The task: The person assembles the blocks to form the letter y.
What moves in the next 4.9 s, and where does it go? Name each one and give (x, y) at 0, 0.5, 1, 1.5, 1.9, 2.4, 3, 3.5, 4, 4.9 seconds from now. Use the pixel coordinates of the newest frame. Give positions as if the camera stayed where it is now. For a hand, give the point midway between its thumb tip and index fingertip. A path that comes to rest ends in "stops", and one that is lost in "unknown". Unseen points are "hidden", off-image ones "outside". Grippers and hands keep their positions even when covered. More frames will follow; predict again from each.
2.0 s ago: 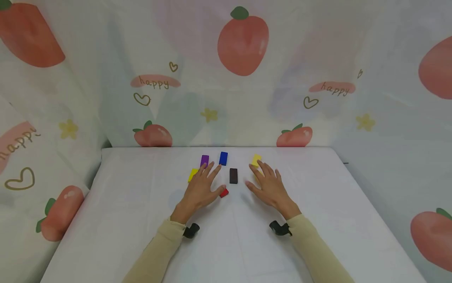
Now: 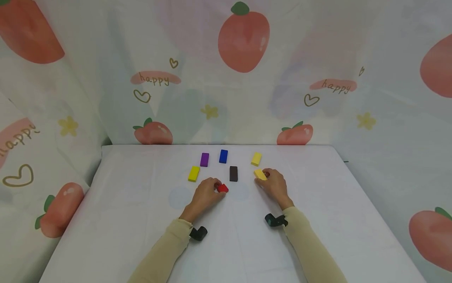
red block: (222, 189) (224, 188) (230, 190) (233, 194) (235, 196) stops
pale yellow block: (261, 175) (261, 176) (261, 177) (257, 183) (253, 186) (248, 189) (245, 189) stops
left hand: (231, 189) (232, 189) (239, 191) (243, 195) stops
right hand: (268, 175) (269, 176) (268, 177) (264, 182) (259, 186) (256, 188) (253, 189) (255, 185) (256, 187) (252, 185)

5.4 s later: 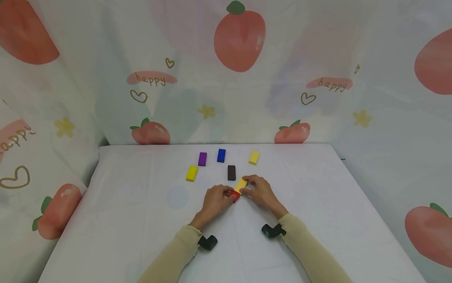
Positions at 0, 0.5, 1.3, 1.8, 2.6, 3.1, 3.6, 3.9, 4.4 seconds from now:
right hand: (249, 184) (249, 184) (249, 184) (257, 172) (265, 157) stops

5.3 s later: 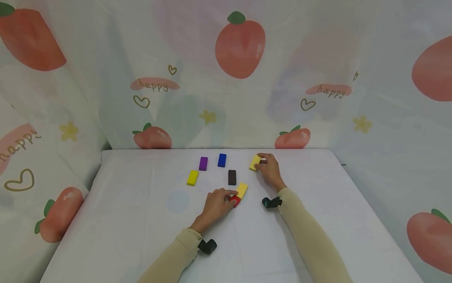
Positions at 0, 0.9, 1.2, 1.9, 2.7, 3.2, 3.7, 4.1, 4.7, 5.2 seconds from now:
pale yellow block: (255, 162) (255, 167) (253, 170) (248, 176) stops
right hand: (264, 160) (265, 164) (263, 168) (259, 173) (258, 175) (258, 174) (256, 183) (253, 187) (249, 192) (249, 193)

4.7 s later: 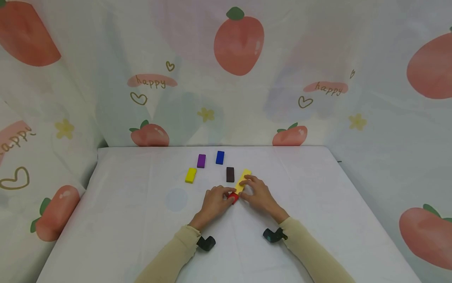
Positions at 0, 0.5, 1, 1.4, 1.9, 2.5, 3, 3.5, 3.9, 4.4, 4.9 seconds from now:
left hand: (243, 194) (243, 194) (242, 194) (240, 192) (234, 184) (234, 173) stops

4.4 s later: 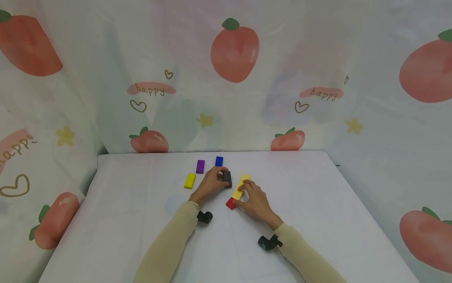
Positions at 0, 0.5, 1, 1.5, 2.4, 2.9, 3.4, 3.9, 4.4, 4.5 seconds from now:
dark brown block: (227, 179) (226, 180) (225, 179) (223, 179) (223, 189) (223, 192) stops
left hand: (236, 176) (235, 177) (233, 175) (231, 175) (230, 184) (229, 187) stops

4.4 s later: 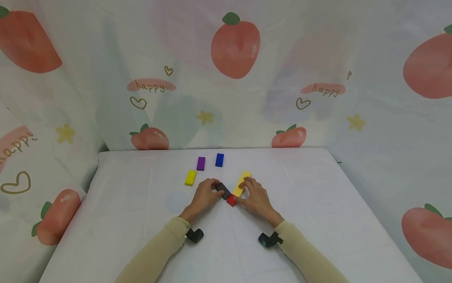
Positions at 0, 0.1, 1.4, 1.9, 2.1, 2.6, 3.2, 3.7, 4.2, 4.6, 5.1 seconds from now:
left hand: (230, 187) (230, 187) (223, 170) (225, 164) (225, 163) (227, 160) (226, 157) stops

